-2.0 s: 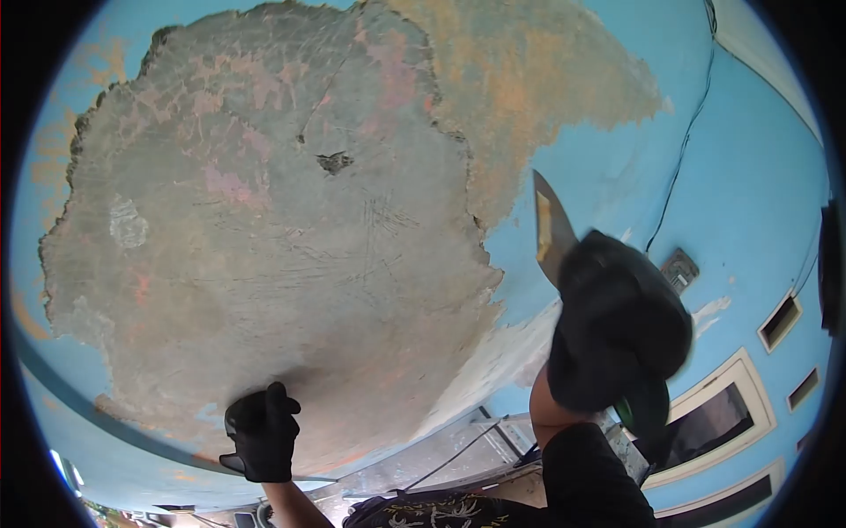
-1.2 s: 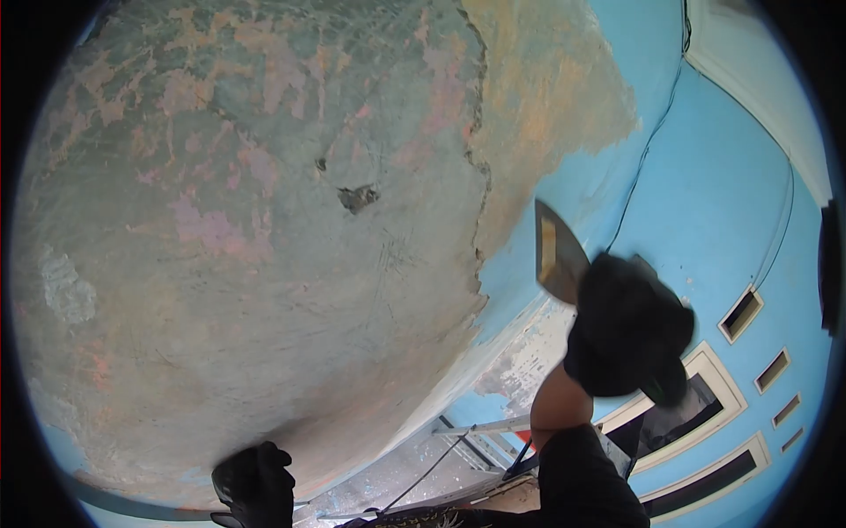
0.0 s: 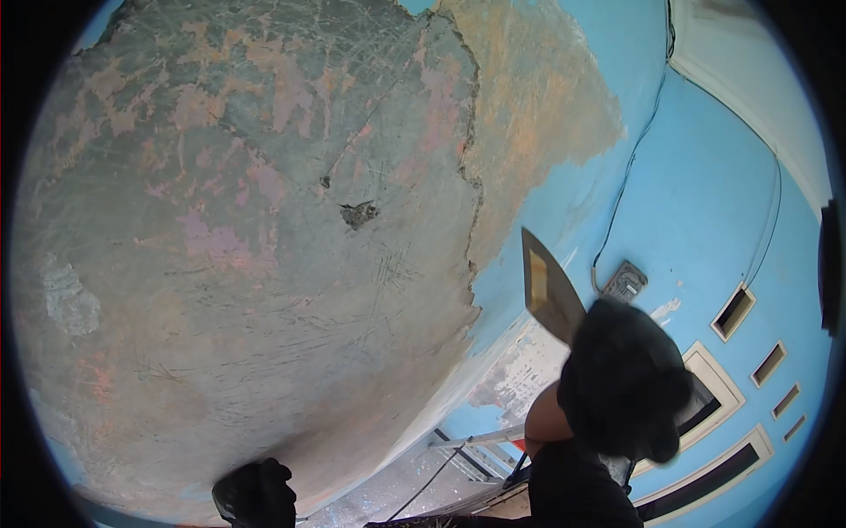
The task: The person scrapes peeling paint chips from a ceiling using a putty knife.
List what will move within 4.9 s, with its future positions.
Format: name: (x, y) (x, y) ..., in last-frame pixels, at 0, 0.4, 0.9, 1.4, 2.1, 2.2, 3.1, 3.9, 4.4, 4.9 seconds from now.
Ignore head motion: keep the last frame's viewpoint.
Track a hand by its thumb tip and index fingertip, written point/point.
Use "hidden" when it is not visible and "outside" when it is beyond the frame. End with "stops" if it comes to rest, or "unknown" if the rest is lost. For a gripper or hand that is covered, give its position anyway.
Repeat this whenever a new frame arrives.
putty knife with green-black handle: (579, 330) (580, 301) (582, 295) (578, 278) (593, 318) (587, 262) (589, 308) (603, 300) (595, 283) (580, 258)
right hand: (669, 421)/(612, 377) (661, 335)/(609, 344) (659, 351)/(609, 347) (653, 427)/(610, 396) (668, 319)/(620, 284) (672, 331)/(627, 302) (642, 336)/(608, 309) (675, 382)/(623, 331) (655, 346)/(620, 310) (593, 282)/(574, 271)

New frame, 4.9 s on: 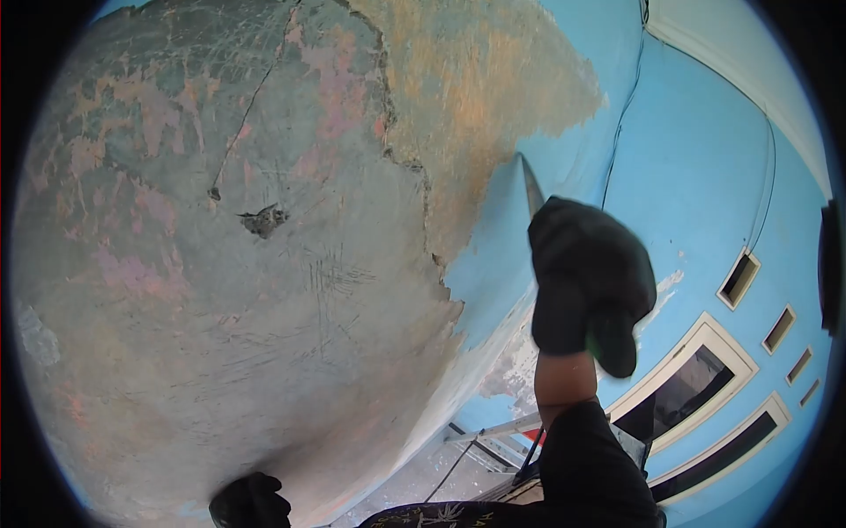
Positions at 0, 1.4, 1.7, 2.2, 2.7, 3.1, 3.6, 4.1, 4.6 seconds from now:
putty knife with green-black handle: (555, 238) (586, 224) (606, 233) (610, 194) (604, 167) (647, 186) (619, 173) (638, 179) (654, 191)
right hand: (572, 264)/(551, 253) (623, 272)/(597, 237) (675, 254)/(646, 234) (659, 196)/(654, 188) (632, 125)/(627, 151) (726, 175)/(704, 202) (688, 159)/(674, 182) (686, 169)/(670, 191) (698, 181)/(679, 201)

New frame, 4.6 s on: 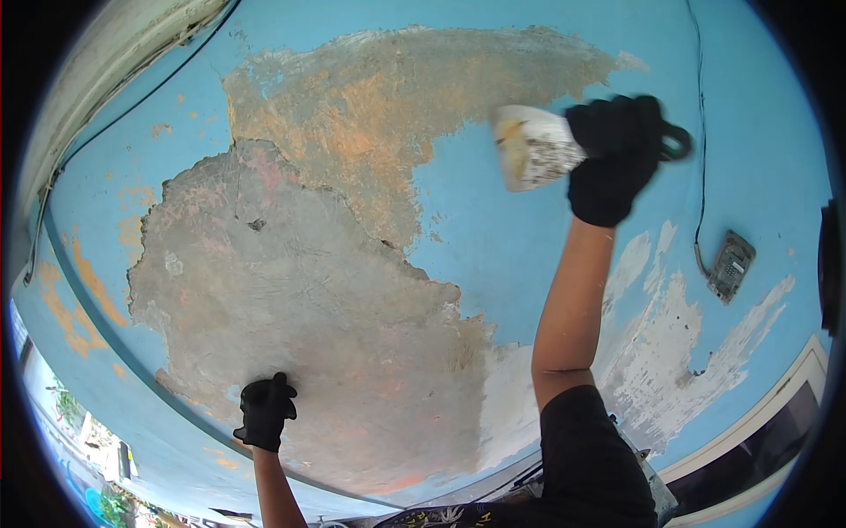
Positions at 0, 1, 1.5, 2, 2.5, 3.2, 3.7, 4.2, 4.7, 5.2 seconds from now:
putty knife with green-black handle: (582, 144) (588, 146) (583, 150) (580, 152) (584, 149) (555, 146) (551, 145) (552, 152) (565, 148) (571, 150)
right hand: (654, 107)/(642, 147) (646, 102)/(633, 142) (636, 101)/(624, 145) (642, 102)/(631, 150) (629, 100)/(620, 143) (606, 88)/(606, 135) (605, 89)/(603, 136) (612, 97)/(605, 142) (616, 102)/(608, 140) (620, 97)/(610, 141)

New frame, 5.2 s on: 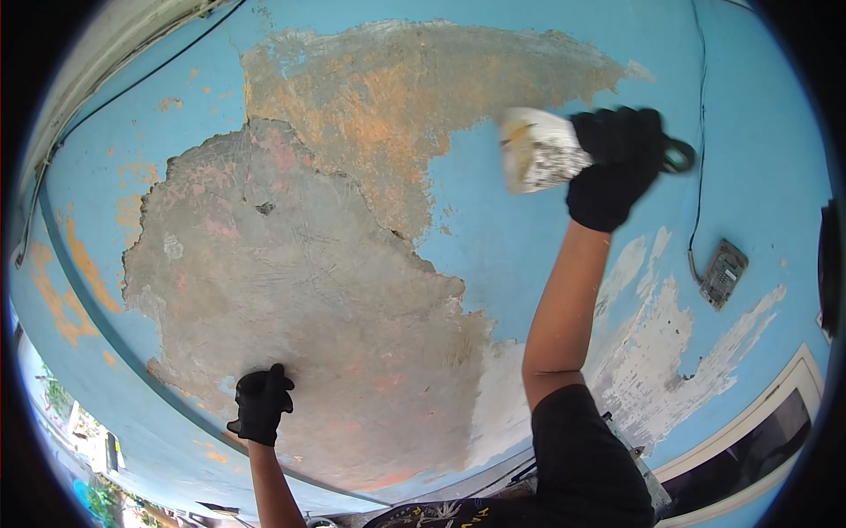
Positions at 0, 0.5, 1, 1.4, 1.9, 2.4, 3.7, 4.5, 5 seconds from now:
putty knife with green-black handle: (588, 152) (585, 171) (570, 170) (480, 176) (410, 458) (335, 45) (435, 73) (448, 76) (433, 93)
left hand: (278, 364)/(287, 387) (279, 366)/(288, 387) (279, 364)/(287, 386) (280, 367)/(289, 389) (423, 484)/(426, 445) outside (530, 53)/(517, 46) (539, 51)/(523, 52) (521, 70)/(503, 69)
right hand: (637, 106)/(625, 146) (662, 138)/(642, 179) (647, 134)/(631, 171) (503, 120)/(499, 153) (405, 479)/(369, 429) (508, 456)/(531, 455) (514, 460)/(534, 445) stops

